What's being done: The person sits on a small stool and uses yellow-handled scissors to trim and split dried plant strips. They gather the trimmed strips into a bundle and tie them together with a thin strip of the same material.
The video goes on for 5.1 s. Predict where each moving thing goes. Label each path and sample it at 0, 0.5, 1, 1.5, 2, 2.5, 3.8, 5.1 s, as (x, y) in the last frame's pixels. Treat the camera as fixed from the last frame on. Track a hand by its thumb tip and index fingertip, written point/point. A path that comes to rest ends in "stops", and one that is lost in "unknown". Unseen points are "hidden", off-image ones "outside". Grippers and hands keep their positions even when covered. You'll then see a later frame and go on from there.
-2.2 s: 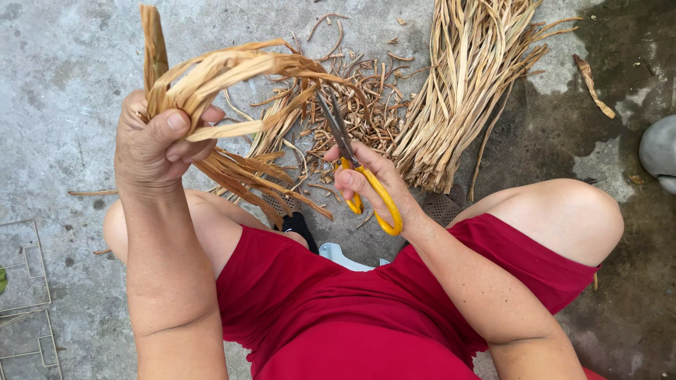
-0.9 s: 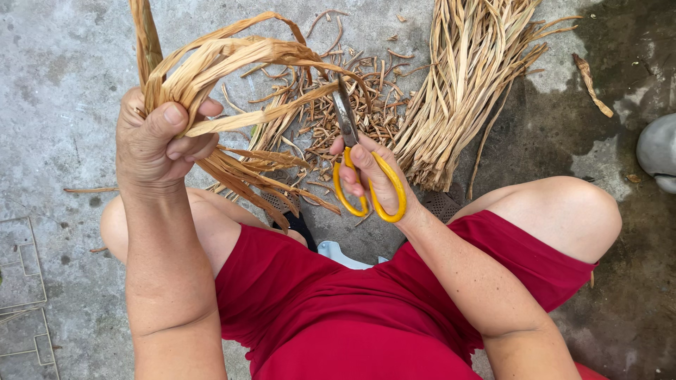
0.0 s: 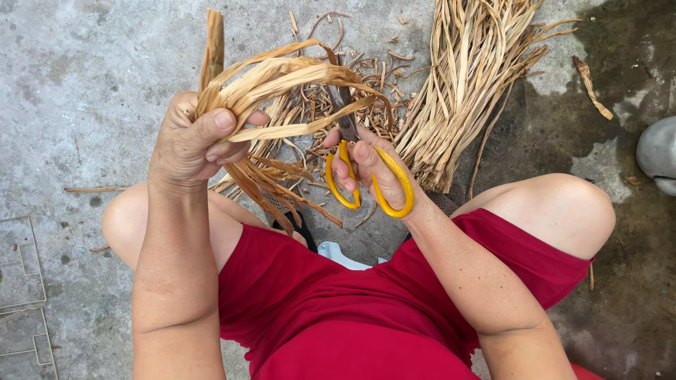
yellow-handled scissors: (354, 146) (335, 175) (361, 144) (356, 149) (360, 132) (345, 150) (332, 126) hidden
thick bunch of dried plant strips: (225, 103) (191, 81) (153, 83) (127, 71) (182, 94) (132, 76) (298, 125) (361, 96)
left hand: (226, 115)/(245, 113) (183, 101)/(208, 101) (143, 107)/(180, 105) (115, 105)/(159, 110) (168, 122)/(202, 107) (116, 106)/(162, 116) (265, 50)/(279, 86) (397, 43)/(389, 56)
right hand: (361, 147)/(329, 144) (332, 171)/(320, 177) (380, 132)/(345, 143) (366, 134)/(338, 147) (385, 119)/(340, 130) (362, 137)/(329, 153) (300, 179)/(319, 94) unknown

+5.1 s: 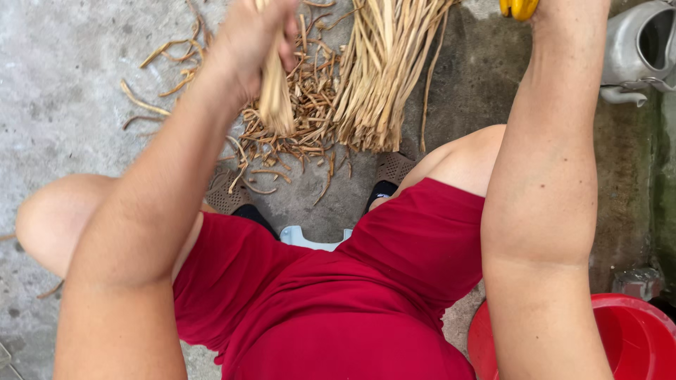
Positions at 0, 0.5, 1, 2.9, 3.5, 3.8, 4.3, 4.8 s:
yellow-handled scissors: hidden hidden (604, 1) hidden outside (331, 16) (311, 55) (337, 38)
thick bunch of dried plant strips: (274, 69) (341, 53) (393, 40) hidden hidden hidden hidden hidden
thin bunch of dried plant strips: (191, 122) (191, 122) (191, 122) (155, 115) outside (214, 48) (276, 69) (225, 69)

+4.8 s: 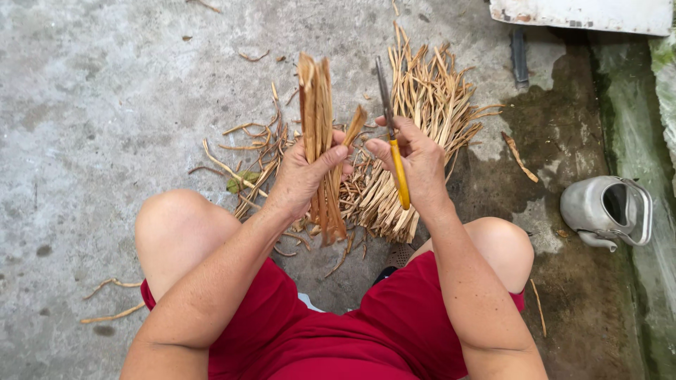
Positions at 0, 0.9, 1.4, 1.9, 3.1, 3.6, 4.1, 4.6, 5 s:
yellow-handled scissors: (394, 142) (364, 163) (359, 164) (378, 155) (383, 168) (376, 162) (374, 164) (365, 166) (353, 171)
thin bunch of dried plant strips: (320, 142) (289, 136) (292, 134) (289, 134) (272, 140) (275, 146) (260, 145) (263, 140) (276, 130)
left hand: (339, 149)/(342, 140) (333, 140)/(331, 135) (334, 140)/(333, 138) (317, 136)/(341, 130) (307, 164)/(319, 167) (311, 156)/(326, 161) (303, 145)/(315, 140) (317, 140)/(313, 135) (325, 142)/(315, 123)
right hand: (369, 147)/(382, 126) (337, 173)/(361, 126) (334, 173)/(354, 134) (348, 161)/(367, 129) (358, 189)/(362, 147) (353, 178)/(361, 143) (349, 180)/(357, 143) (333, 180)/(359, 132) (324, 186)/(348, 137)

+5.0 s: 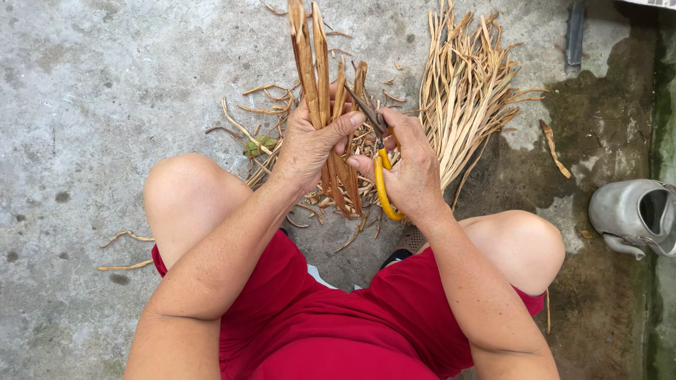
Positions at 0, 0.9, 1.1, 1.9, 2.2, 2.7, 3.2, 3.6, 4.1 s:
yellow-handled scissors: (382, 151) (379, 146) (379, 145) (422, 124) (436, 119) (428, 126) (431, 124) (440, 116) (404, 127)
thin bunch of dried plant strips: (323, 109) (320, 103) (319, 103) (362, 127) (376, 129) (360, 134) (363, 128) (367, 142) (343, 124)
left hand: (356, 116)/(346, 93) (351, 105)/(347, 96) (351, 106)/(347, 99) (381, 139)/(382, 136) (380, 139)/(389, 149) (369, 128)/(383, 136) (381, 136)/(384, 132) (383, 137)/(382, 118) (362, 114)/(359, 105)
right hand: (349, 164)/(381, 113) (345, 155)/(372, 113) (348, 154)/(369, 117) (388, 126)/(412, 93) (400, 122)/(424, 89) (391, 127)/(414, 94) (394, 123)/(423, 90) (407, 122)/(424, 90) (366, 141)/(398, 97)

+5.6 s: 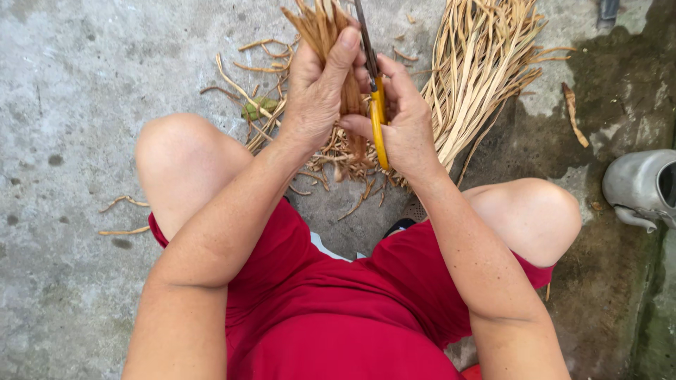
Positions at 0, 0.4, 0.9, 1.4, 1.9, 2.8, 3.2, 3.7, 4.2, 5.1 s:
yellow-handled scissors: (376, 88) (431, 67) (362, 170) (341, 207) (357, 194) (395, 128) (391, 121) (382, 124) (384, 108) (371, 120)
thin bunch of dried plant strips: (338, 53) (403, 62) (327, 103) (291, 87) (267, 83) (310, 60) (240, 51) (234, 80) (236, 97) (85, 64)
left hand: (343, 37)/(353, 31) (346, 30)/(355, 46) (316, 33)/(340, 34) outside outside (327, 45)/(340, 67) (229, 31)/(282, 56) (215, 89)/(266, 119) (204, 110)/(250, 140) (45, 43)/(114, 80)
right hand: (343, 122)/(372, 58) (390, 66)/(421, 27) (332, 176)/(342, 136) (329, 215)/(319, 188) (345, 206)/(334, 179) (369, 140)/(378, 104) (383, 122)/(371, 109) (383, 129)/(357, 117) (389, 98)/(362, 109) (365, 111)/(353, 114)

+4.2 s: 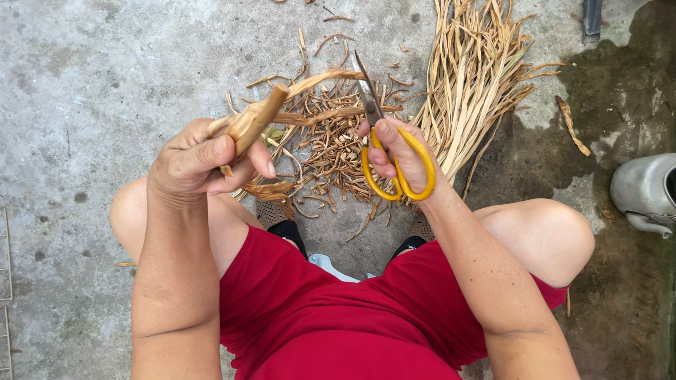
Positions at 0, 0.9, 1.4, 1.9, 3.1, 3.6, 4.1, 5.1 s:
yellow-handled scissors: (380, 131) (370, 142) (360, 133) (377, 125) hidden hidden (614, 148) (608, 118)
thin bunch of dried plant strips: (245, 129) (116, 110) (146, 117) (135, 108) (414, 145) (385, 100) (467, 110) hidden
left hand: (217, 142)/(258, 166) (84, 95)/(140, 121) (124, 120)/(176, 150) (114, 107)/(167, 134) (400, 202)/(411, 176) (421, 81)/(405, 83) (515, 76)/(490, 55) (375, 150)/(368, 136)
right hand: (384, 121)/(361, 133) (364, 134)/(354, 138) (365, 127)/(342, 135) (368, 115)/(359, 124) unknown

